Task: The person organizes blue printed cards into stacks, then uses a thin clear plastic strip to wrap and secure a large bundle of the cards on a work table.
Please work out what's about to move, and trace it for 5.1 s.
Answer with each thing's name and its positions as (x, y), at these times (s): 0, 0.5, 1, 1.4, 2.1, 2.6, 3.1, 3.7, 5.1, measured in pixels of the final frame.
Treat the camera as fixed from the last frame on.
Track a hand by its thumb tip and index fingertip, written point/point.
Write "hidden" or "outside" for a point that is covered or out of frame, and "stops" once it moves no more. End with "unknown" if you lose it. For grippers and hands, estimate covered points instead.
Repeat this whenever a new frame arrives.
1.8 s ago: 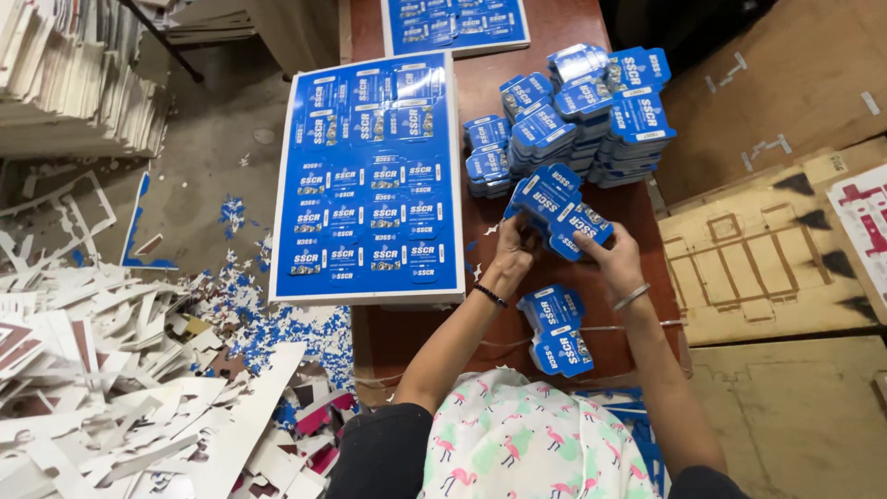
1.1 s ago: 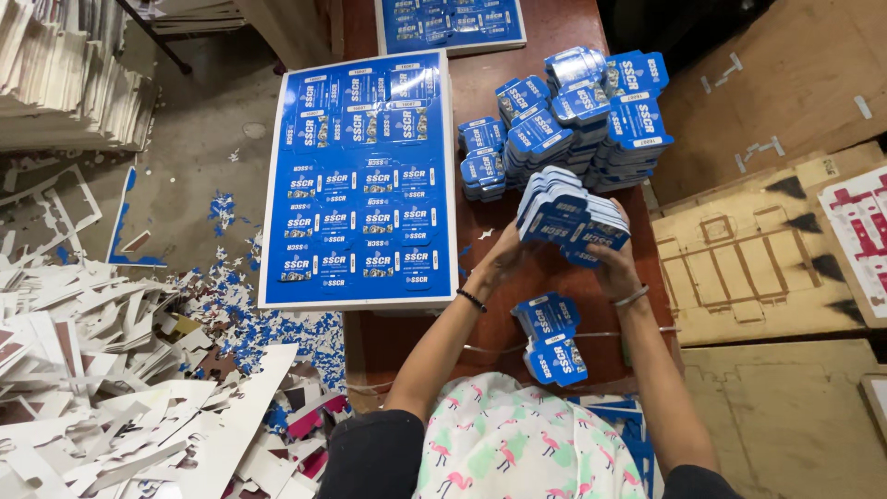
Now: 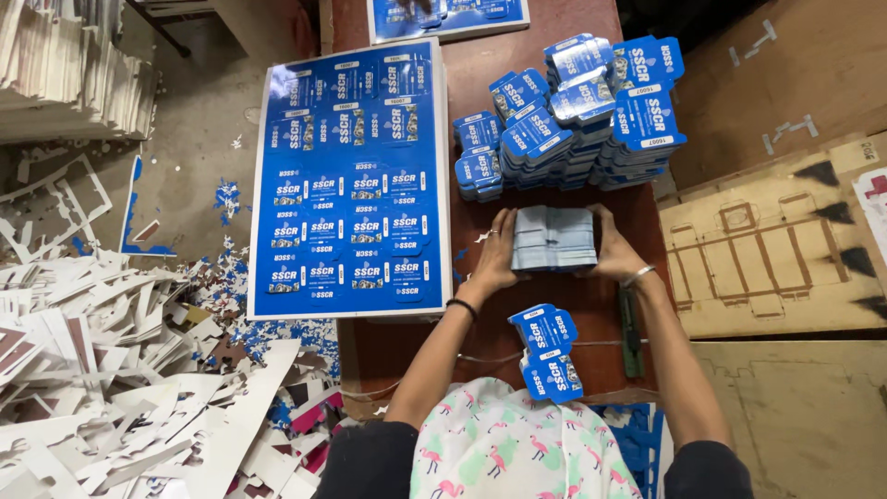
bundle of blue printed cards: (554, 238) (542, 244) (546, 238) (556, 233) (554, 232) (550, 234) (550, 253) (548, 264) (542, 224)
left hand: (532, 281)/(512, 208) (529, 288)/(511, 211) (528, 279)/(514, 206) (533, 283)/(523, 204) (534, 283)/(529, 204) (535, 284)/(521, 212) (531, 289)/(516, 245) (530, 289)/(517, 254) (549, 332)/(546, 299)
right hand: (574, 275)/(589, 205) (555, 288)/(565, 204) (541, 274)/(566, 208) (565, 260)/(557, 240) (544, 273)/(554, 231) (563, 269)/(556, 236) (562, 297)/(600, 235) (587, 290)/(577, 261) (572, 404)/(577, 391)

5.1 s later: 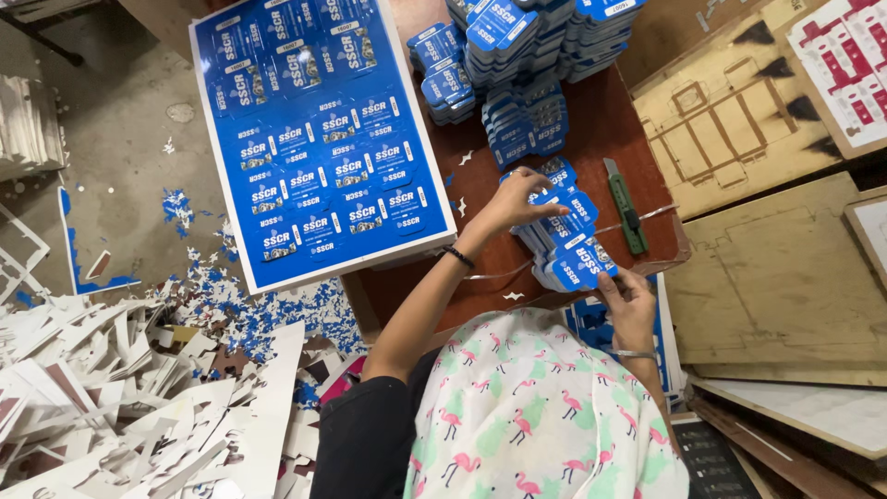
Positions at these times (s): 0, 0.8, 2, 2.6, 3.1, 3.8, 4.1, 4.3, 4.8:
bundle of blue printed cards: (528, 125) (528, 125) (528, 125) (521, 122) (521, 124) (523, 141) (524, 147) (523, 142) (480, 177)
left hand: (562, 218)/(549, 191) (515, 235)/(529, 201) (519, 200)/(495, 173) (500, 155)/(486, 127) (503, 157)/(490, 132) (503, 170)/(495, 148) (500, 169)/(497, 148) (504, 161)/(501, 141) (470, 187)/(444, 172)
right hand: (602, 274)/(602, 264) (608, 284)/(605, 258) (550, 189)/(539, 156) (548, 131)/(539, 109) (545, 144)/(537, 113) (546, 157)/(536, 132) (546, 149)/(535, 129) (544, 148)/(538, 134) (503, 201)/(518, 171)

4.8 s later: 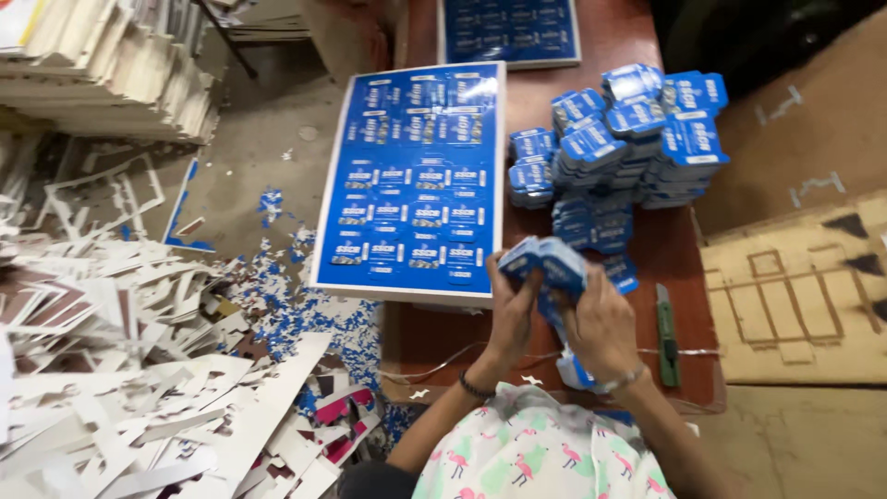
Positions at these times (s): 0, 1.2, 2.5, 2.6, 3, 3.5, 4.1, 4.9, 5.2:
bundle of blue printed cards: (546, 266) (442, 344) (431, 263) (430, 260) (431, 257) (429, 257) (430, 265) (436, 269) (420, 276)
left hand: (535, 270)/(517, 250) (397, 320)/(424, 310) (408, 274)/(394, 262) (408, 273)/(395, 262) (407, 272)/(392, 262) (407, 271)/(392, 261) (402, 275)/(394, 268) (405, 286)/(400, 281) (405, 284)/(397, 278)
right hand: (559, 292)/(581, 273) (451, 353)/(461, 333) (429, 276)/(424, 249) (422, 275)/(418, 255) (414, 274)/(415, 266) (415, 273)/(419, 269) (417, 274)/(417, 267) (461, 287)/(454, 297) (421, 281)/(415, 262)

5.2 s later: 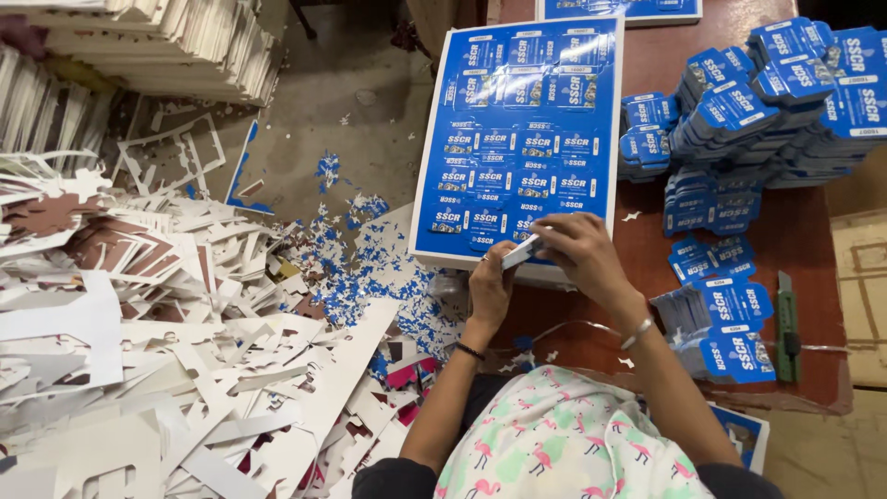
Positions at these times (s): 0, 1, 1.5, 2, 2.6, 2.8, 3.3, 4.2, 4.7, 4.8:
bundle of blue printed cards: (527, 249) (544, 243) (591, 244) (705, 210) (728, 214) (730, 210) (716, 199) (715, 223) (716, 231) (736, 235)
left hand: (517, 257)/(511, 251) (517, 256)/(511, 249) (581, 249)/(575, 234) (674, 222)/(660, 210) (697, 223)/(691, 202) (706, 220)/(693, 200) (708, 230)/(673, 182) (686, 242)/(692, 185) (701, 251)/(709, 204) (711, 252)/(735, 201)
right hand: (542, 255)/(536, 234) (590, 243)/(580, 247) (635, 246)/(620, 228) (735, 285)/(729, 251) (757, 283)/(766, 261) (764, 265)/(769, 246) (745, 213)/(757, 166) (717, 242)/(745, 206) (707, 251)/(743, 216) (712, 248)/(743, 216)

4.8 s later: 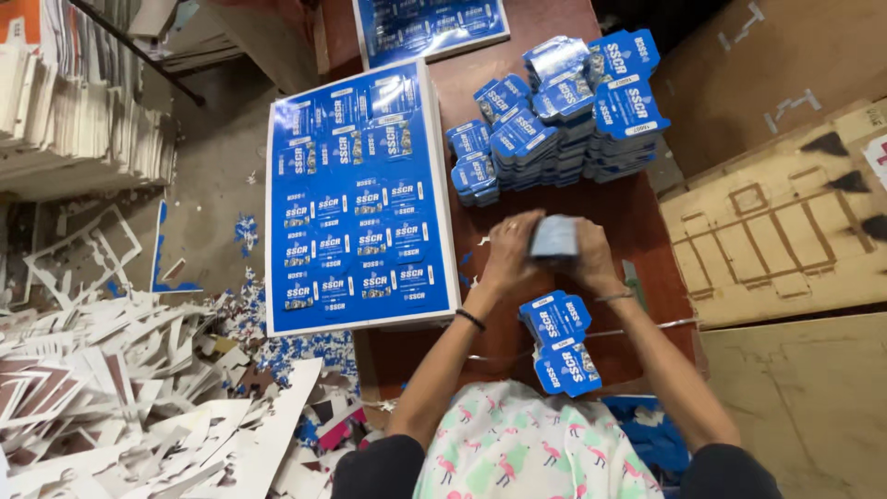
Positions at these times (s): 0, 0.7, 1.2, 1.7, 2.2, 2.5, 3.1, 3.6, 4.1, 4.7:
bundle of blue printed cards: (554, 240) (580, 226) (589, 337) (581, 342) hidden hidden hidden hidden hidden hidden
left hand: (538, 261)/(538, 213) (575, 209)/(549, 195) (593, 304)/(581, 286) (586, 311)/(572, 293) (488, 277)/(526, 268) (494, 279)/(540, 269) (485, 284)/(526, 265) (486, 315)/(497, 289) (499, 332)/(519, 313) (556, 329)/(553, 315)
right hand: (542, 254)/(559, 218) (599, 243)/(598, 221) (610, 369)/(599, 361) (602, 371)/(601, 361) (650, 330)/(616, 305) (623, 296)/(576, 309) (620, 306)/(558, 279) (647, 322)/(587, 274) (625, 360)/(585, 299) (559, 330)/(554, 287)

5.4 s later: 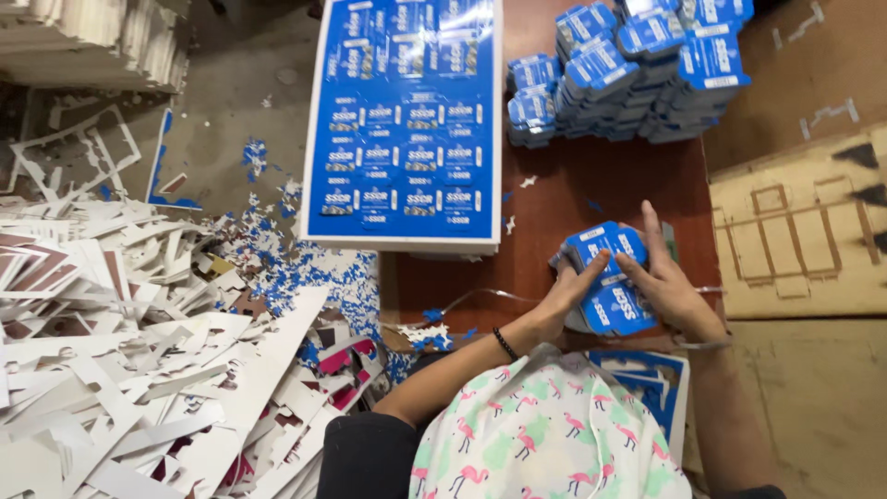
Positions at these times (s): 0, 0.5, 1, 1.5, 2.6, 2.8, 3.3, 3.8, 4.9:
short stack of blue cards: (532, 97) (532, 97) (535, 63) (532, 72) (572, 174) (602, 166) (612, 178) (597, 177) (619, 180)
left hand: (601, 254)/(591, 254) (554, 96)/(517, 94) (545, 86)/(510, 78) (539, 110)/(515, 75) (607, 48)/(606, 53) (588, 109)/(550, 87) (582, 218)/(571, 148) (573, 209)/(571, 161) (605, 185)/(623, 151)
right hand: (622, 257)/(646, 208) (584, 124)/(567, 144) (541, 100)/(533, 108) (538, 107)/(526, 109) (594, 200)/(582, 175) (623, 203)/(620, 156) (620, 214)/(659, 155) (592, 208)/(612, 156) (585, 207)/(591, 190)

